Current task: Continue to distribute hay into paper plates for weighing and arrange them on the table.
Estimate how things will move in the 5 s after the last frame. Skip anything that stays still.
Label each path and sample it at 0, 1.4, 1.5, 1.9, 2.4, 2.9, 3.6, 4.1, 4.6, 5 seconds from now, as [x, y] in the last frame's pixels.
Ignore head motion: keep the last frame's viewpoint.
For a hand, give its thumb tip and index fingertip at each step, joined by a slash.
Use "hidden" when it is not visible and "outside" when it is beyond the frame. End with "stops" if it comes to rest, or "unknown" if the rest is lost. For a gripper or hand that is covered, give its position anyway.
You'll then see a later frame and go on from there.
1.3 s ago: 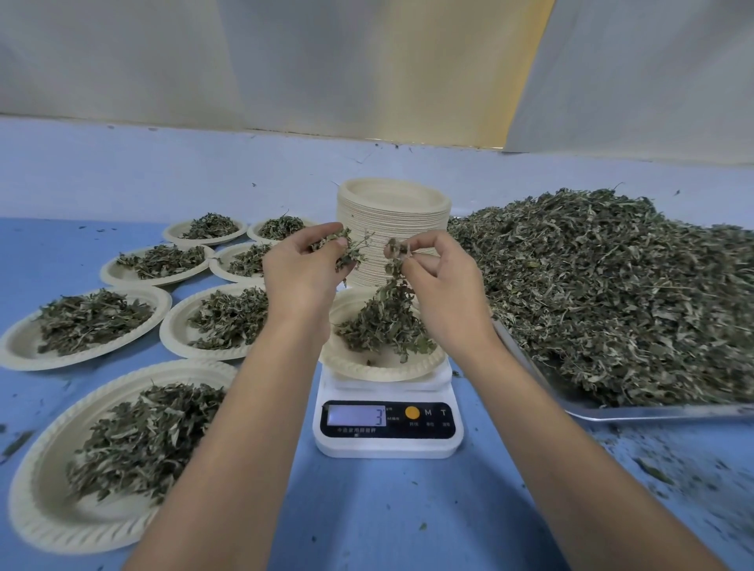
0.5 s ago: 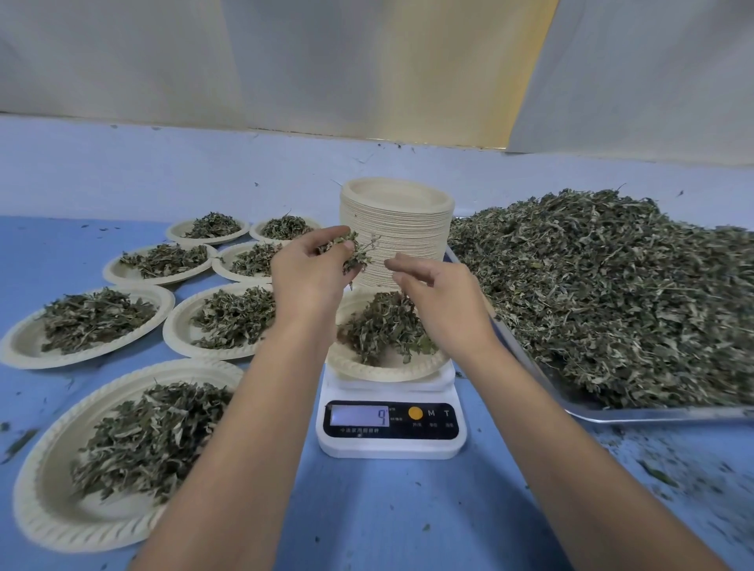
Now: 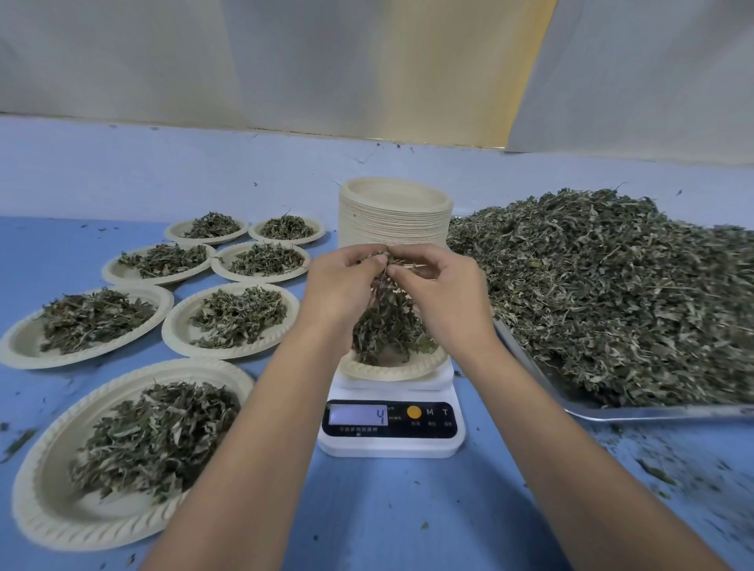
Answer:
small bunch of dried hay: hidden hidden hidden hidden [511, 319] [514, 306] [485, 239] [374, 254] [373, 263] [368, 255]
left hand: [384, 257]/[394, 247] [383, 221]/[413, 234] [395, 226]/[424, 243] [415, 243]/[444, 265] [402, 246]/[432, 264] [388, 259]/[418, 264] [370, 248]/[391, 251] [354, 215]/[357, 212] [363, 259]/[378, 244] [345, 244]/[354, 231]
right hand: [387, 265]/[386, 246] [477, 260]/[467, 249] [505, 279]/[486, 267] [523, 329]/[492, 321] [521, 318]/[512, 316] [515, 300]/[512, 295] [487, 238]/[491, 221] [383, 263]/[377, 243] [374, 269]/[368, 251] [399, 258]/[396, 240]

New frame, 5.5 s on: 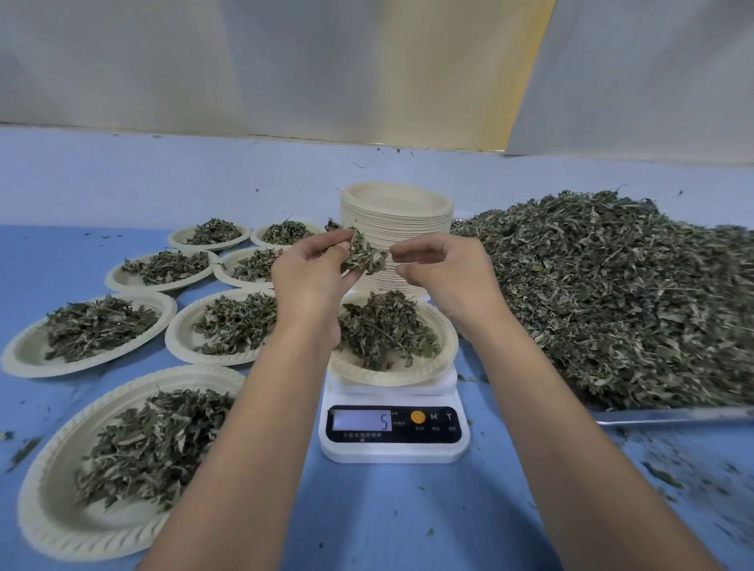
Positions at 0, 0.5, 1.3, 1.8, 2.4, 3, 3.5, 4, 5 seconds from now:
small bunch of dried hay: [360, 252] [370, 253] [349, 253] [368, 255] [376, 260] [420, 246] hidden hidden hidden
left hand: [345, 246]/[354, 233] [367, 251]/[375, 236] [346, 248]/[351, 236] [368, 248]/[375, 234] [374, 254]/[387, 236] [413, 238]/[425, 220] [535, 294]/[552, 290] [544, 288]/[571, 288] [313, 285]/[314, 263]
right hand: [395, 270]/[390, 251] [377, 261]/[377, 244] [391, 265]/[389, 253] [372, 252]/[375, 242] [384, 263]/[384, 249] [426, 246]/[429, 232] [541, 293]/[532, 290] [553, 293]/[541, 280] [451, 294]/[433, 278]

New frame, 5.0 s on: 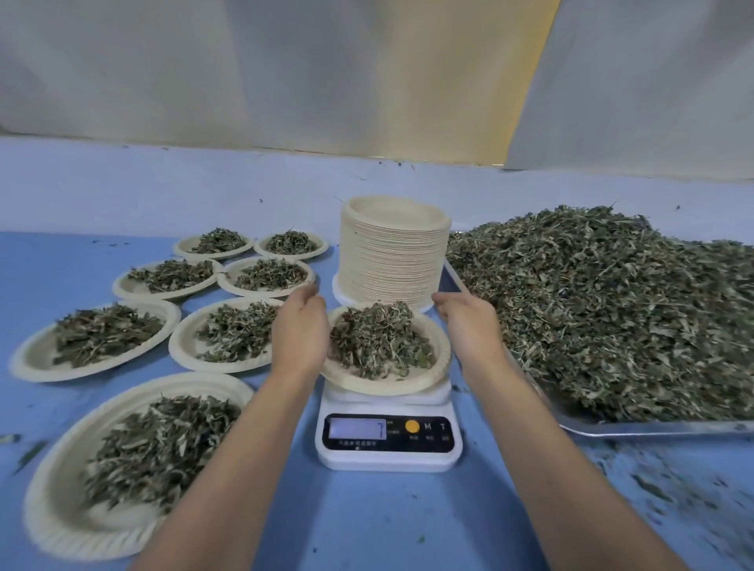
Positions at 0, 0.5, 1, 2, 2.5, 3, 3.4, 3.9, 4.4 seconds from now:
beige paper plate: [383, 350] [369, 337] [223, 325] [34, 426] outside outside stops
beige paper plate: [396, 214] [396, 214] [396, 214] [396, 214] [396, 214] [396, 214] [396, 214] [392, 210] [390, 194]
left hand: [313, 296]/[314, 274] [302, 315]/[311, 291] [158, 297]/[175, 270] [76, 237]/[90, 223] [93, 244]/[107, 234] [160, 224]/[178, 209] [304, 236]/[319, 226] [320, 250]/[333, 236] [318, 252]/[332, 240]
right hand: [447, 305]/[430, 290] [430, 305]/[420, 285] [294, 307]/[297, 307] unknown

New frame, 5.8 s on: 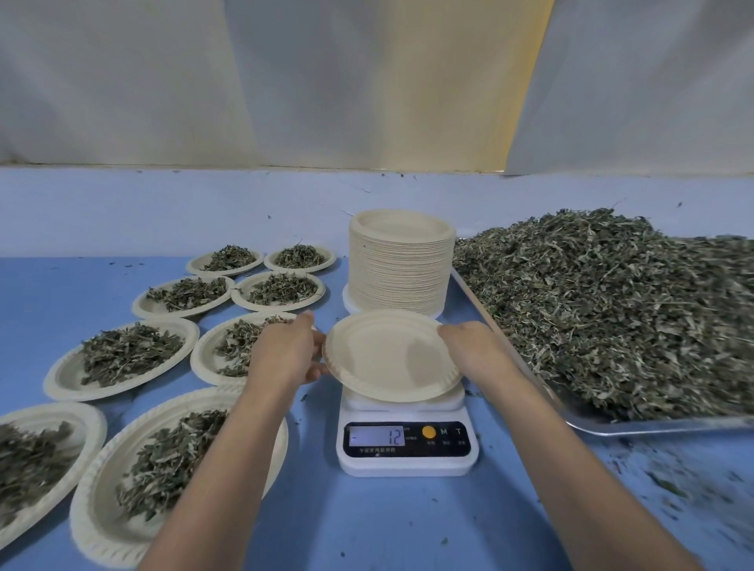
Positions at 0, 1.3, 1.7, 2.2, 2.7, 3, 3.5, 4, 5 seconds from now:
handful of dried hay: hidden hidden [525, 315] [534, 289] [413, 274] [382, 274] [378, 300] [351, 297] [350, 297]
left hand: [304, 313]/[325, 341] [409, 284]/[438, 287] [414, 289]/[443, 294] [393, 293]/[420, 293] [390, 248]/[382, 252] [372, 258]/[366, 266] [362, 287]/[368, 289] [320, 266]/[329, 272] [322, 265]/[331, 278]
right hand: [443, 327]/[453, 348] [494, 313]/[503, 302] [514, 314]/[515, 310] [558, 258]/[548, 258] [426, 246]/[418, 249] [384, 273]/[375, 277] [389, 279]/[384, 279] [403, 279]/[394, 284] [401, 275]/[377, 280]

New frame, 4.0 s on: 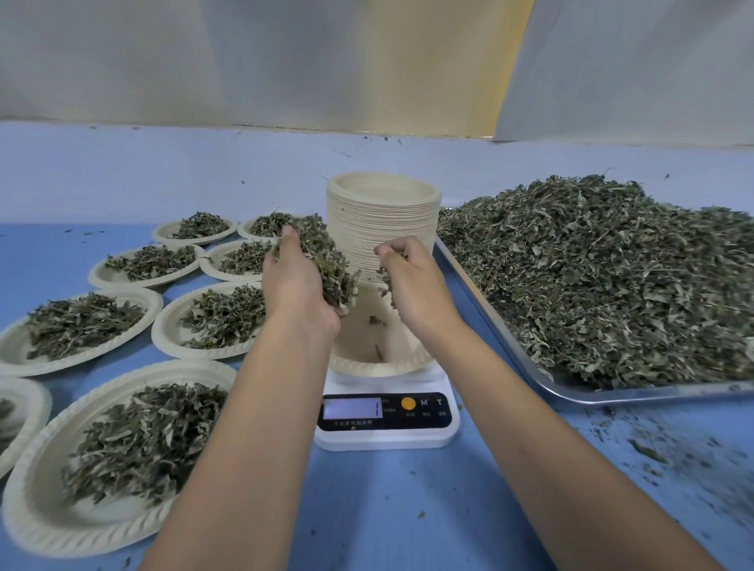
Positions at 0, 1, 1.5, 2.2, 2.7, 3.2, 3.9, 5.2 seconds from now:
left hand: [291, 228]/[303, 236] [294, 226]/[306, 243] [323, 235]/[331, 245] [293, 233]/[302, 245] [288, 228]/[299, 239] [288, 229]/[297, 241] [289, 230]/[307, 243] [303, 236]/[318, 246]
right hand: [383, 243]/[373, 249] [381, 237]/[354, 243] [335, 257]/[334, 238] [382, 241]/[383, 232] [382, 247]/[383, 246] [382, 247]/[382, 247] [367, 240]/[377, 257] [331, 271]/[331, 259]

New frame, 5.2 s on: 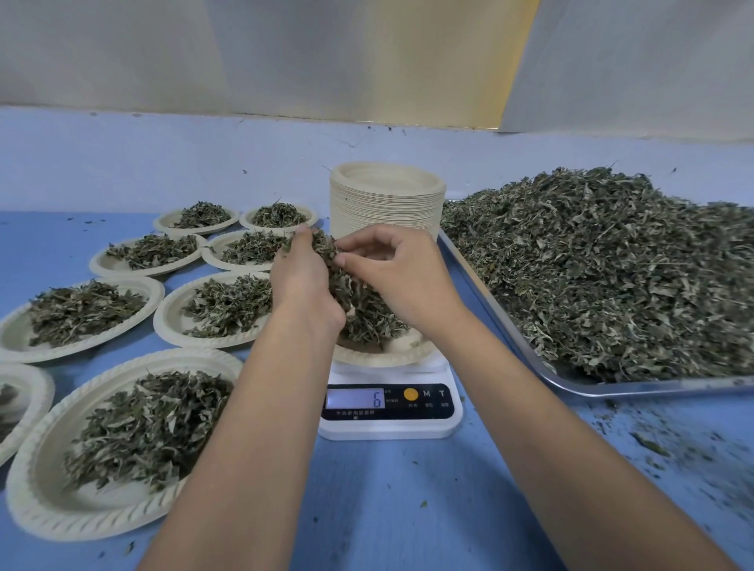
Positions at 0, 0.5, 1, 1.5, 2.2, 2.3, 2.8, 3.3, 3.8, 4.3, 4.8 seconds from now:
handful of dried hay: [330, 261] [332, 266] [317, 260] [320, 260] [331, 262] [324, 261] [336, 263] [341, 260] [440, 230] [536, 287] hidden
left hand: [306, 225]/[321, 236] [299, 233]/[318, 239] [282, 223]/[305, 236] [289, 222]/[312, 235] [303, 228]/[323, 237] [296, 226]/[315, 235] [309, 226]/[325, 236] [315, 224]/[338, 231] [423, 203]/[437, 195] [529, 217]/[540, 254] [554, 225]/[543, 244]
right hand: [334, 260]/[335, 248] [353, 240]/[357, 232] [386, 225]/[391, 216] [375, 237]/[371, 230] [347, 253]/[345, 248] [353, 244]/[350, 238] [352, 253]/[350, 245] [354, 249]/[352, 240] [455, 225]/[455, 213] [561, 258]/[542, 244] [557, 260]/[541, 242]

